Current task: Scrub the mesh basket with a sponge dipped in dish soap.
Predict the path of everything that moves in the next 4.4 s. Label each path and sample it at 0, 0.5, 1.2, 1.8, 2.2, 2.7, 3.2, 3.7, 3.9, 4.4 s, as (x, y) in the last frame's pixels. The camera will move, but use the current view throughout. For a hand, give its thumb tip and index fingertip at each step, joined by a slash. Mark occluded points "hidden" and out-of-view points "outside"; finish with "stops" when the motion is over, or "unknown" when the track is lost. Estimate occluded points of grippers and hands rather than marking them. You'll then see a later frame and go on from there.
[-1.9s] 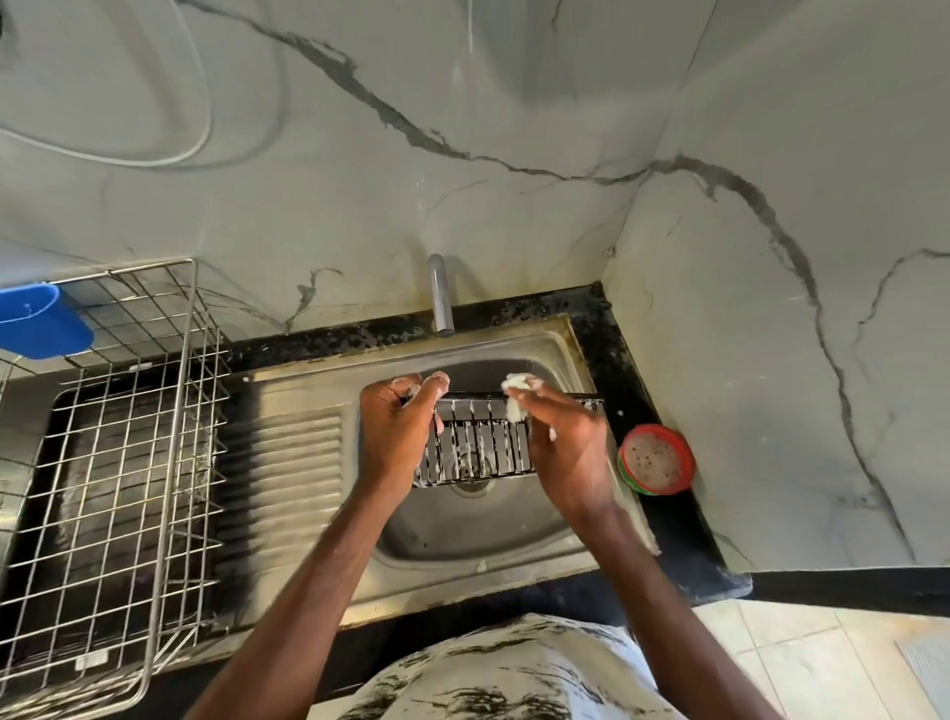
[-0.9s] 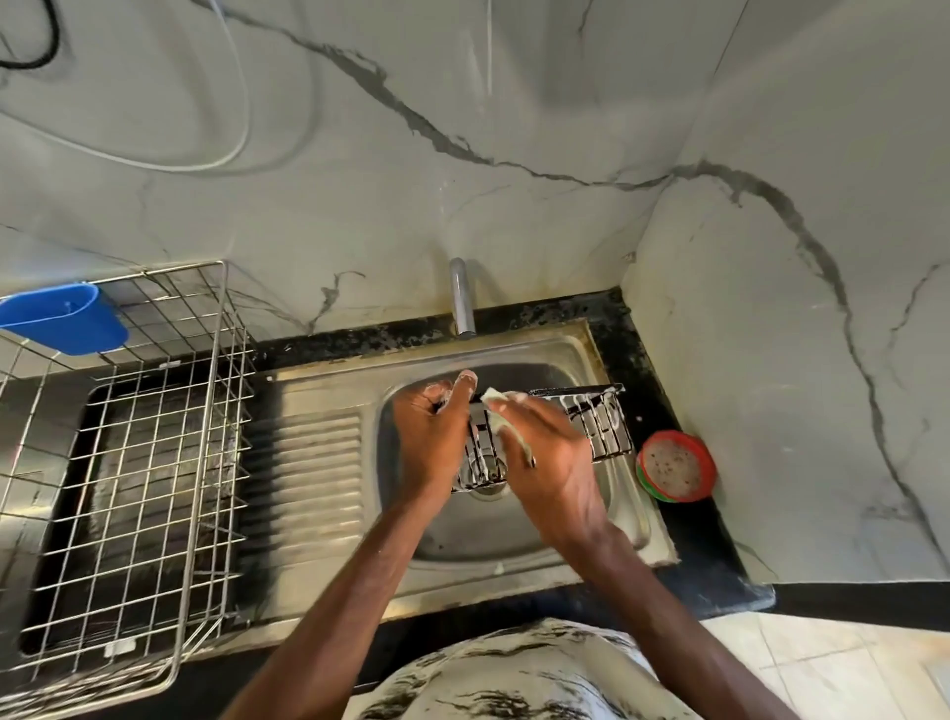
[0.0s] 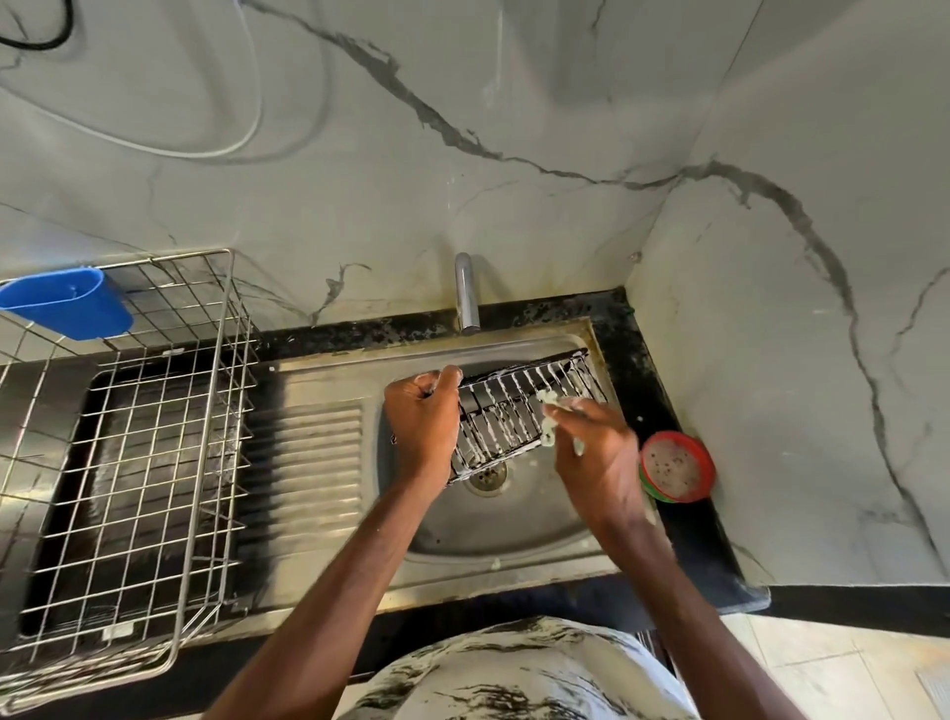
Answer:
black wire mesh basket: (520, 416) (534, 433) (521, 413) (526, 431) (513, 429) (530, 441) (520, 468) (508, 469) (513, 463) (514, 453)
pale soapy sponge: (554, 416) (485, 429) (583, 423) (624, 400) (613, 405) (613, 383) (565, 408) (545, 392) (557, 372) (554, 362)
left hand: (458, 377)/(449, 409) (469, 372)/(451, 415) (438, 370)/(441, 380) (442, 382)/(453, 400) (423, 379)/(438, 386) (471, 437)/(469, 440) (528, 401)/(538, 407) (506, 395)/(522, 398) (503, 392)/(516, 403) (483, 369)/(494, 382)
right hand: (570, 420)/(553, 404) (503, 442)/(484, 427) (603, 431)/(587, 423) (655, 418)/(632, 386) (623, 419)/(613, 390) (620, 400)/(610, 360) (577, 425)/(564, 383) (564, 388)/(546, 365) (575, 378)/(559, 355) (580, 376)/(563, 339)

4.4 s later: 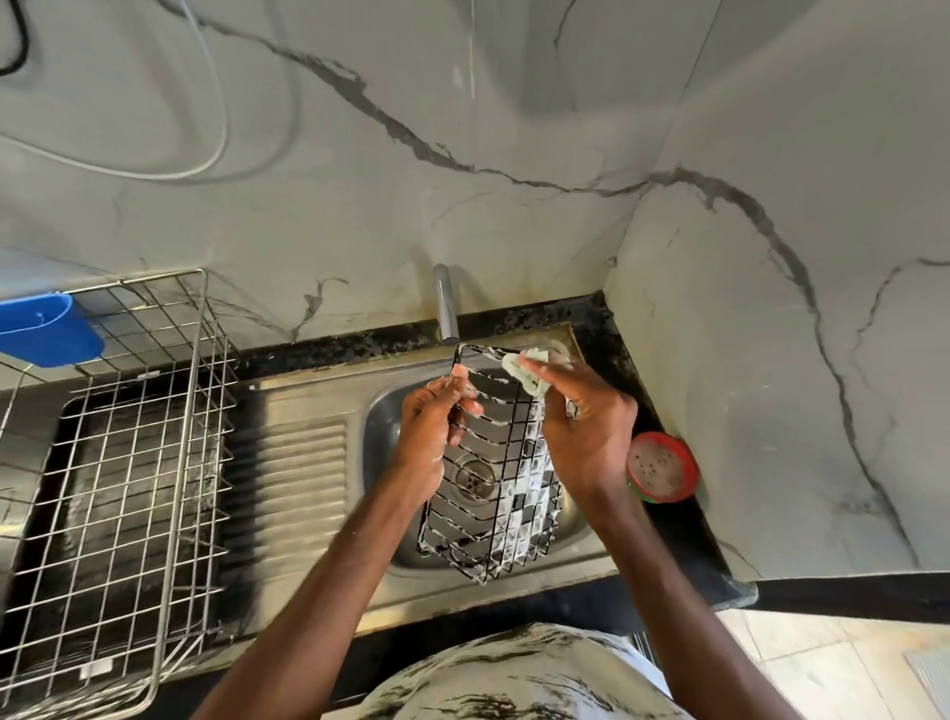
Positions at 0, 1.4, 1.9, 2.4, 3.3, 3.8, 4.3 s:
black wire mesh basket: (497, 463) (485, 455) (487, 464) (484, 482) (518, 461) (523, 454) (533, 449)
pale soapy sponge: (531, 371) (531, 368) (536, 377) (510, 419) (529, 451) (518, 343) (481, 356)
left hand: (463, 381)/(474, 393) (468, 388)/(471, 401) (518, 425)/(521, 424) (499, 450)/(501, 447) (441, 438)/(456, 455) (470, 449)/(435, 421) (467, 436)/(447, 408)
right hand: (558, 384)/(539, 348) (546, 377)/(522, 349) (562, 388)/(536, 358) (517, 407)/(503, 425) (546, 438)/(519, 446) (527, 352)/(529, 327) (484, 355)/(483, 332)

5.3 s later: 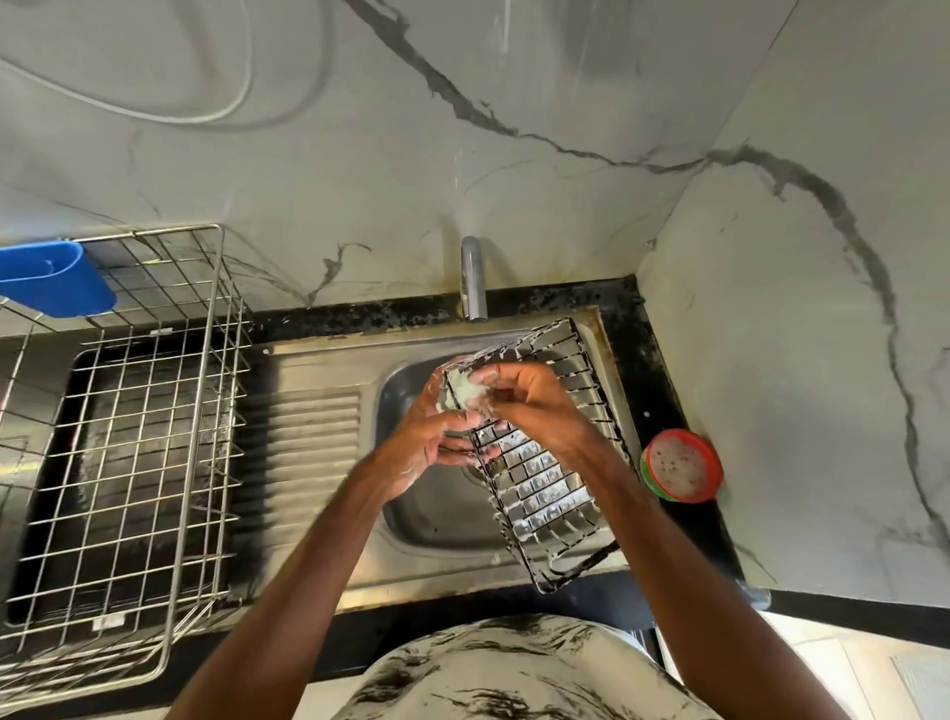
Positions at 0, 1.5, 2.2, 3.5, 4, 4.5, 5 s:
black wire mesh basket: (543, 454) (551, 447) (536, 418) (546, 430) (572, 468) (567, 461) (577, 466)
pale soapy sponge: (465, 390) (480, 389) (486, 433) (615, 485) (601, 385) (612, 417) (591, 347)
left hand: (487, 427)/(468, 385) (468, 376)/(470, 367) (455, 356)/(448, 349) (478, 361)/(449, 321) (521, 368)/(492, 345) (522, 363)/(487, 328) (531, 371)/(501, 335)
right hand: (487, 413)/(471, 384) (479, 406)/(470, 375) (505, 450)/(491, 411) (661, 515)/(617, 486) (624, 408)/(603, 393) (629, 454)/(608, 444) (617, 353)/(598, 341)

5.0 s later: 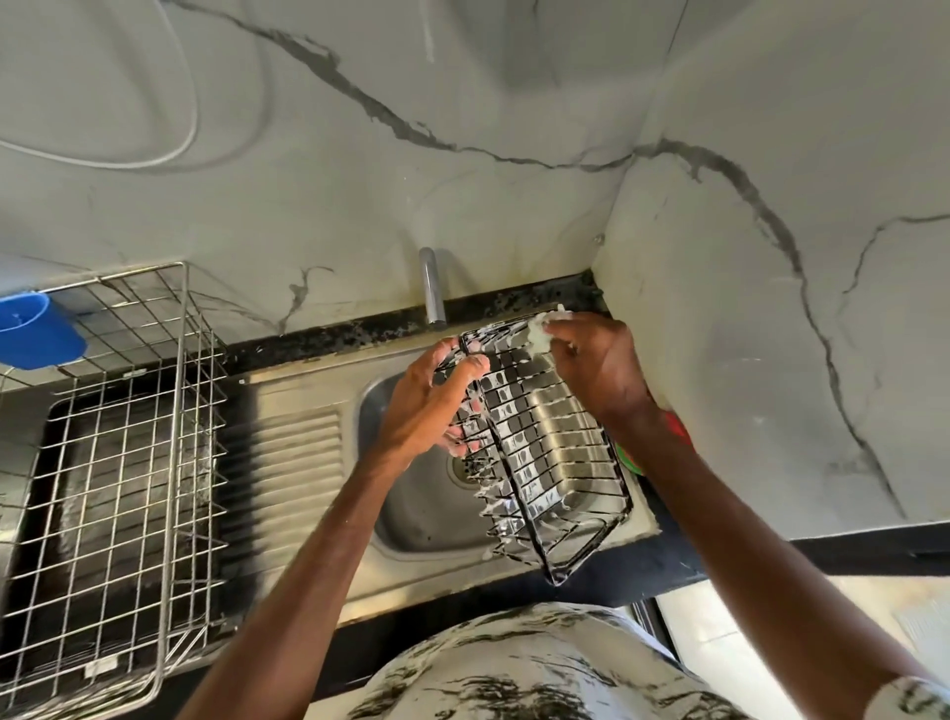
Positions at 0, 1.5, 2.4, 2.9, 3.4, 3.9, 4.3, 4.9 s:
black wire mesh basket: (540, 442) (523, 415) (519, 439) (522, 416) (528, 420) (532, 422) (540, 421) (541, 424)
pale soapy sponge: (543, 333) (545, 454) (551, 412) (547, 473) (526, 512) (538, 519) (512, 477) (516, 485)
left hand: (486, 357)/(458, 331) (472, 340)/(440, 312) (472, 360)/(443, 332) (463, 378)/(448, 338) (471, 397)/(459, 342) (470, 413)/(458, 349) (471, 433)/(463, 366) (471, 435)/(458, 372)
right hand: (567, 335)/(548, 326) (575, 483)/(563, 462) (585, 435)/(564, 424) (574, 484)/(549, 469) (553, 529)/(527, 518) (572, 527)/(536, 506) (524, 482)/(509, 476) (524, 490)/(508, 480)

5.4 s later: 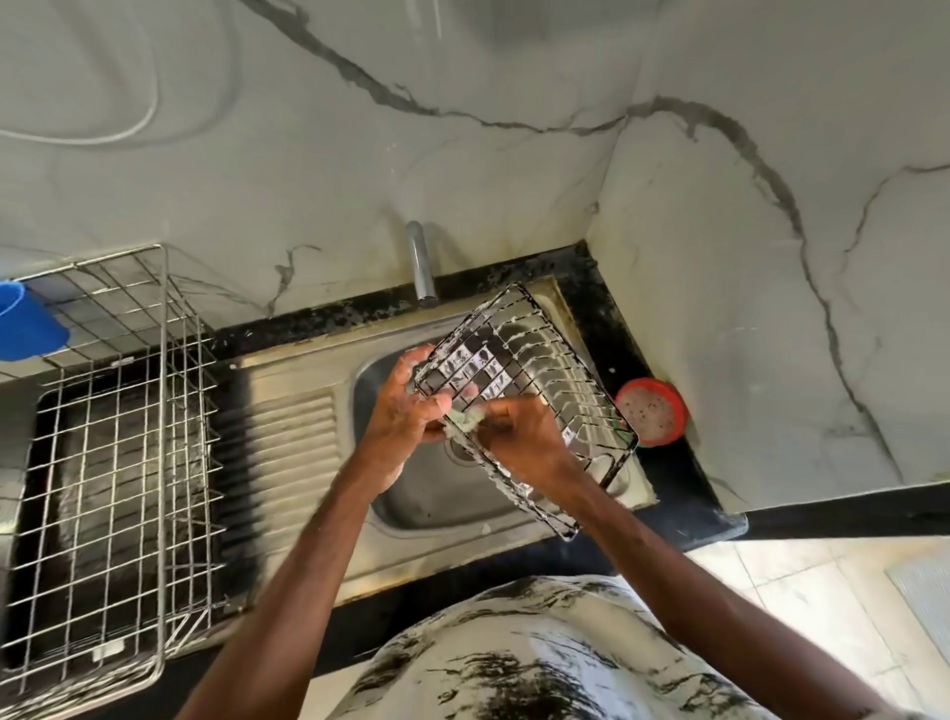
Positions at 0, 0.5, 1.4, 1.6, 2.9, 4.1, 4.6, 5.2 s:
black wire mesh basket: (525, 404) (524, 436) (520, 436) (530, 438) (526, 412) (516, 414) (500, 391) (499, 396)
pale soapy sponge: (465, 422) (449, 395) (471, 352) (493, 345) (476, 353) (507, 370) (487, 425) (531, 400)
left hand: (456, 404)/(439, 354) (455, 388)/(458, 398) (452, 389)/(459, 390) (467, 394)/(466, 395) (448, 371)/(448, 372) (447, 359)/(428, 353) (427, 345)/(417, 340) (425, 356)/(410, 339)
right hand: (482, 432)/(468, 423) (459, 397)/(451, 384) (478, 359)/(479, 351) (502, 353)/(500, 348) (483, 359)/(475, 352) (515, 364)/(509, 383) (480, 441)/(473, 428) (538, 411)/(535, 404)

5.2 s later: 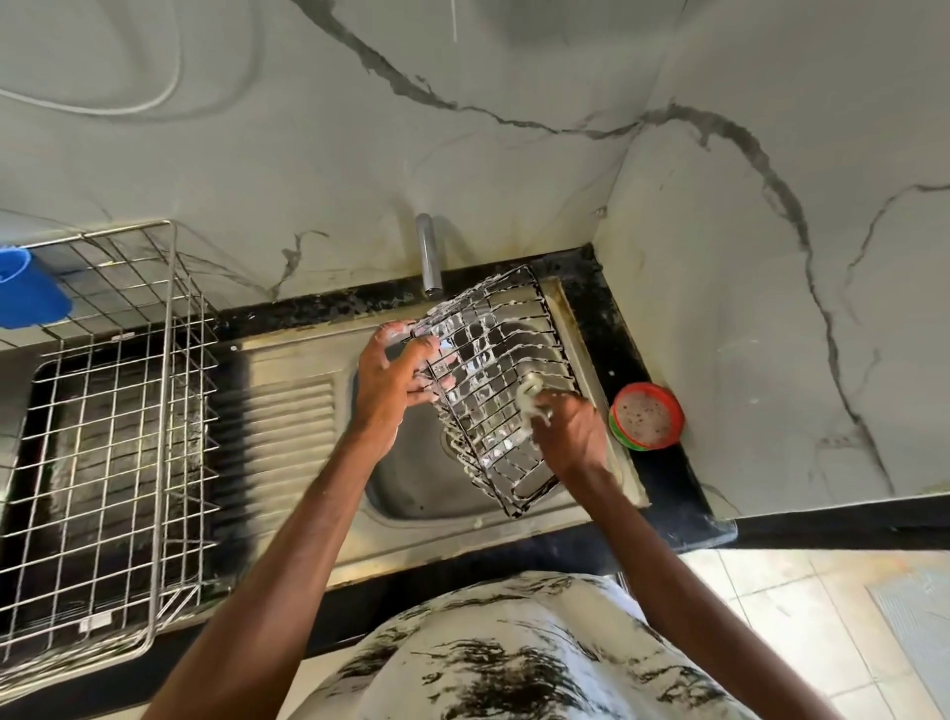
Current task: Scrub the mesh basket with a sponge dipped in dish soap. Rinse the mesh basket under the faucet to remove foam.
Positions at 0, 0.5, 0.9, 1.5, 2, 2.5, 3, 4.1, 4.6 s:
black wire mesh basket: (502, 389) (500, 375) (502, 374) (489, 372) (509, 381) (523, 380) (508, 387) (501, 400) (505, 403)
pale soapy sponge: (531, 396) (512, 427) (534, 408) (511, 414) (561, 383) (651, 400) (631, 406) (645, 409) (645, 409)
left hand: (430, 345)/(416, 327) (428, 336)/(415, 323) (431, 340)/(416, 321) (424, 340)/(403, 321) (450, 343)/(428, 329) (467, 343)/(436, 326) (448, 351)/(417, 336) (418, 341)/(423, 334) (428, 281)/(423, 287)
right hand: (539, 407)/(536, 400) (515, 431)/(517, 407) (555, 408)/(552, 393) (537, 423)/(521, 414) (572, 394)/(572, 390) (669, 403)/(659, 394) (636, 403)/(652, 400) (529, 363)/(520, 358) (531, 362)/(528, 361)

